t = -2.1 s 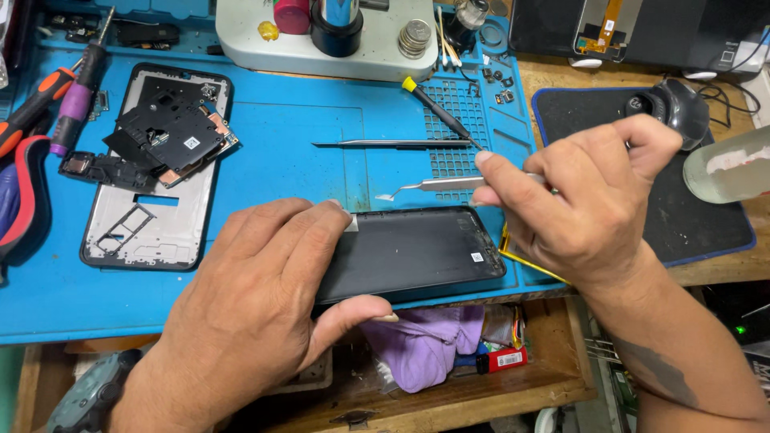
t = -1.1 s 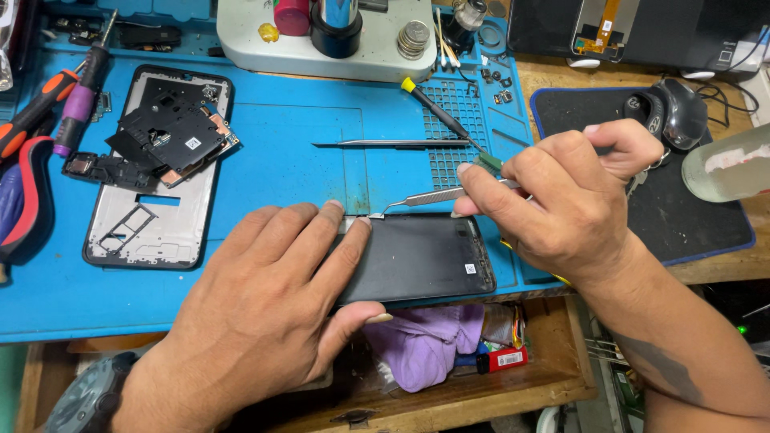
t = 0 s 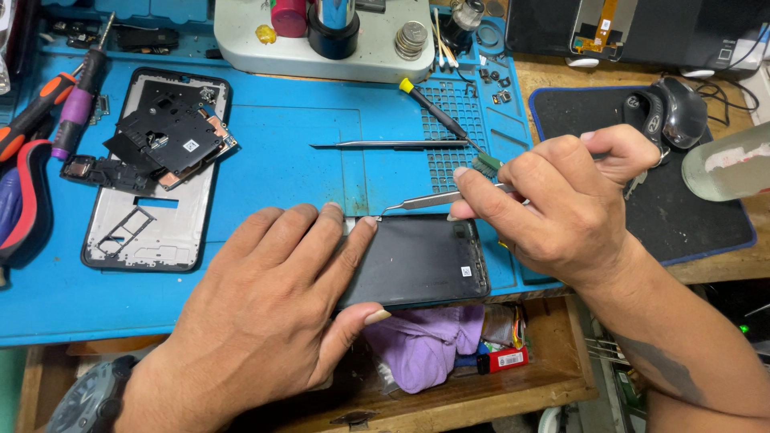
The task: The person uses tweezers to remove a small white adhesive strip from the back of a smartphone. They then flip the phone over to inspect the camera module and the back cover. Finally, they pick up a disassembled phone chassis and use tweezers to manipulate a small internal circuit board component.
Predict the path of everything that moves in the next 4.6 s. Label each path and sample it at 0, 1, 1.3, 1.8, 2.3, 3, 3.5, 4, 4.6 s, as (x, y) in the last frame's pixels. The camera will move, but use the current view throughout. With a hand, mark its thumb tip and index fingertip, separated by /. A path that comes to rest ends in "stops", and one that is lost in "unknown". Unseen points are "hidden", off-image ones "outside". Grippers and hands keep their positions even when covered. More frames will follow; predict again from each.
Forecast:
curved silver tweezers: (450, 197) (448, 268) (451, 269) (445, 267) (436, 261) (515, 231) (435, 259) (497, 156) (467, 112)
left hand: (379, 311)/(362, 220) (380, 311)/(358, 210) (377, 313)/(358, 213) (378, 315)/(353, 222) (378, 315)/(344, 247) (376, 306)/(335, 212) (376, 312)/(331, 220) (376, 316)/(334, 208) (367, 300)/(326, 203)
right hand: (453, 203)/(465, 178) (483, 371)/(395, 231) (465, 364)/(398, 218) (478, 365)/(385, 220) (481, 353)/(378, 223) (616, 313)/(437, 186) (484, 344)/(380, 224) (520, 174)/(483, 107) (484, 115)/(482, 99)

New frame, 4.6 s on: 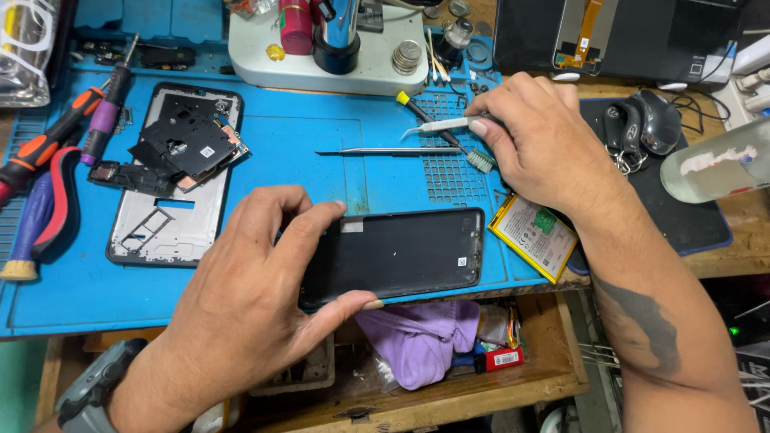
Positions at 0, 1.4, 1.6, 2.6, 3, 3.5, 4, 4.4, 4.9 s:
dark phone back cover: (385, 255) (378, 267) (378, 267) (371, 262) (376, 258) (372, 257) stops
left hand: (367, 298)/(328, 206) (332, 289)/(364, 254) (332, 287)/(363, 254) (362, 264)/(358, 272) (362, 253)/(342, 213) (378, 311)/(334, 212) (379, 307)/(336, 219) (378, 306)/(339, 222) (377, 301)/(340, 222)
right hand: (475, 125)/(473, 110) (382, 279)/(404, 231) (380, 282)/(405, 230) (386, 256)/(410, 235) (392, 230)/(398, 208) (391, 233)/(397, 209) (394, 265)/(366, 228) (393, 270)/(368, 222) (398, 271)/(370, 220)

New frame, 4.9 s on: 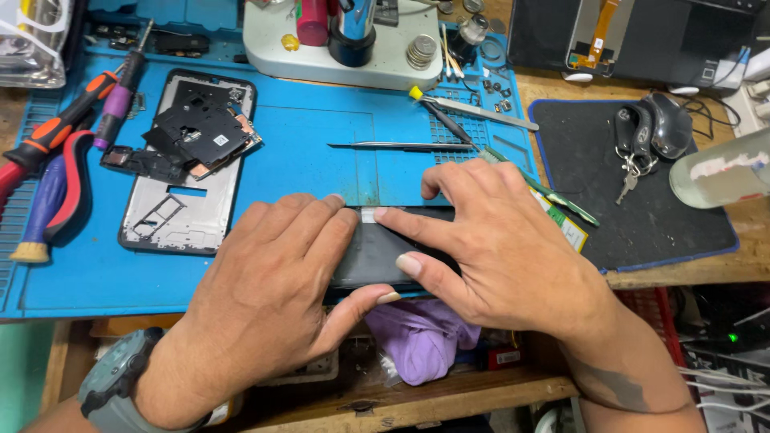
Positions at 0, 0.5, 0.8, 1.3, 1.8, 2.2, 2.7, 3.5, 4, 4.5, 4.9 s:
dark phone back cover: (378, 250) (378, 251) (403, 247) stops
curved silver tweezers: (485, 113) (485, 113) (485, 113) (485, 113) (485, 113) (485, 113) (485, 113) (485, 113) (485, 113) (479, 110) (499, 81)
right hand: (405, 267)/(379, 215) (402, 269)/(380, 217) (551, 210)/(540, 157) (547, 86)/(526, 74) (520, 79)/(518, 76) (532, 70)/(528, 69) (525, 80)/(513, 77) (534, 64)/(527, 57) (508, 101)/(516, 94) (493, 119)/(508, 110) (527, 87)/(532, 76)

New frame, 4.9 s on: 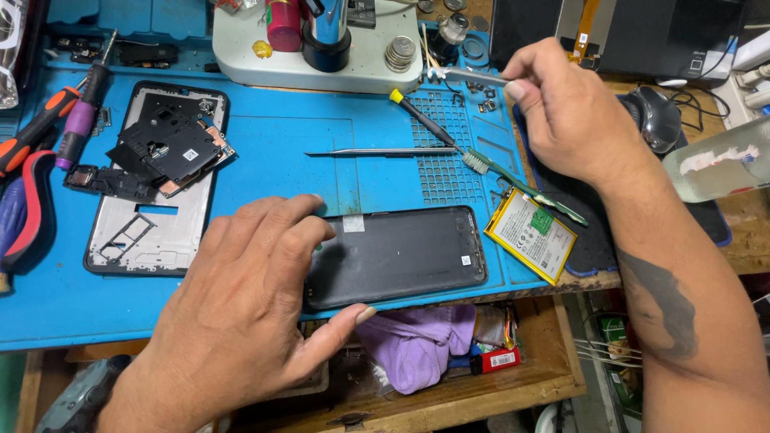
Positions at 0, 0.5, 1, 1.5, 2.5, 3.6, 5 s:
dark phone back cover: (387, 256) (391, 238) (389, 190) (352, 191) (352, 179) (349, 212) (340, 223)
curved silver tweezers: (484, 79) (482, 95) stops
left hand: (361, 310)/(321, 220) (346, 292)/(322, 230) (318, 269)/(319, 211) (263, 204)/(291, 188) (271, 187)/(292, 176) (252, 168)/(259, 127) (273, 173)/(247, 178)
right hand: (513, 84)/(518, 72) (472, 222)/(468, 142) (449, 229)/(449, 197) (399, 253)/(370, 233) (420, 235)/(401, 186) (424, 245)/(390, 215) (422, 255)/(390, 220)

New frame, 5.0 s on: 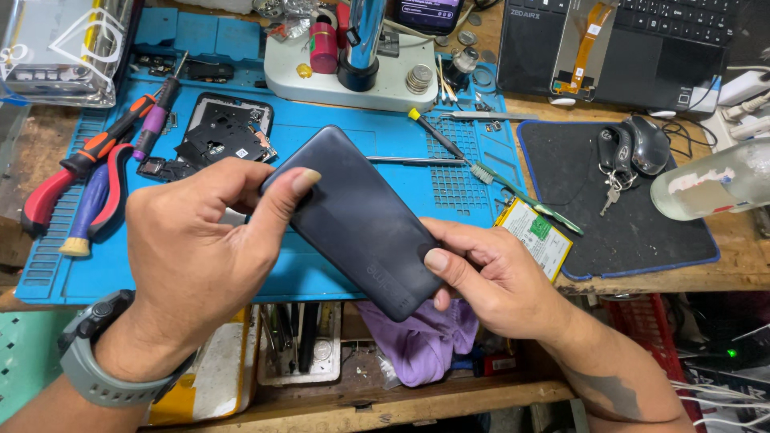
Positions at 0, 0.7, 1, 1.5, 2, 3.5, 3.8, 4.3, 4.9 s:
dark phone back cover: (359, 223) (379, 184) (336, 192) (406, 277) (413, 292) (368, 168) (389, 152) (417, 157) (553, 23)
left hand: (307, 172)/(283, 177) (284, 186)/(313, 130) (274, 215)/(408, 202) (378, 416)/(388, 196) (384, 430)/(396, 213) (304, 264)/(319, 149) (360, 255)/(334, 165) (384, 287)/(376, 193) (348, 276)/(342, 224)
right hand: (431, 256)/(401, 226) (441, 244)/(416, 213) (402, 257)/(377, 234) (408, 318)/(425, 201) (446, 317)/(433, 228) (392, 310)/(419, 215) (444, 284)/(440, 202) (489, 210)/(484, 143) (595, 25)/(583, 18)

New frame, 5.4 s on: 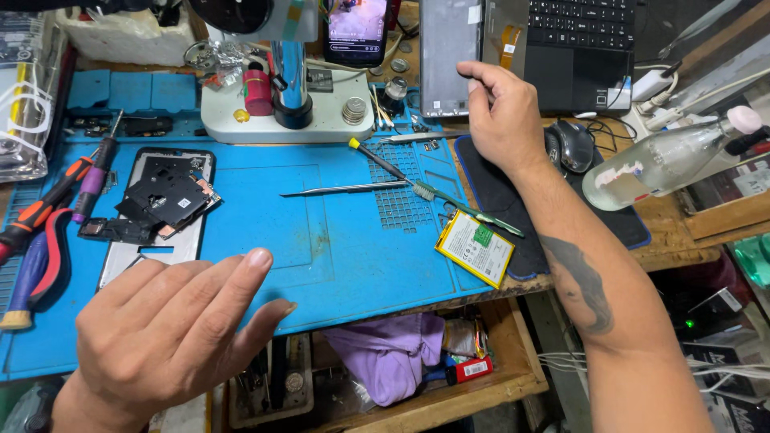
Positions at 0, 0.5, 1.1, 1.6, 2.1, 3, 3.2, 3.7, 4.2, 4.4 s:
dark phone back cover: (451, 54) (440, 56) (433, 70) stops
black motherboard cover plate: (167, 192) (167, 192) (169, 192) (169, 192) (153, 183) (171, 196) (175, 199) (178, 199) (168, 186) (123, 154)
left hand: (278, 291)/(258, 247) (75, 247)/(48, 209) (197, 230)/(129, 175) (194, 227)/(142, 177) (185, 210)/(110, 158) (206, 226)/(141, 148) (210, 228)/(145, 144) (214, 223)/(138, 142) (207, 203)/(115, 140) (145, 171)/(53, 134)
right hand: (474, 82)/(463, 66) (465, 91)/(455, 77) (457, 94)/(455, 84) (464, 91)/(465, 79) (464, 89)/(465, 76) (304, 172)/(291, 148) (211, 166)/(193, 148) (192, 160)/(194, 147) (267, 174)/(270, 163) (257, 184)/(242, 153)

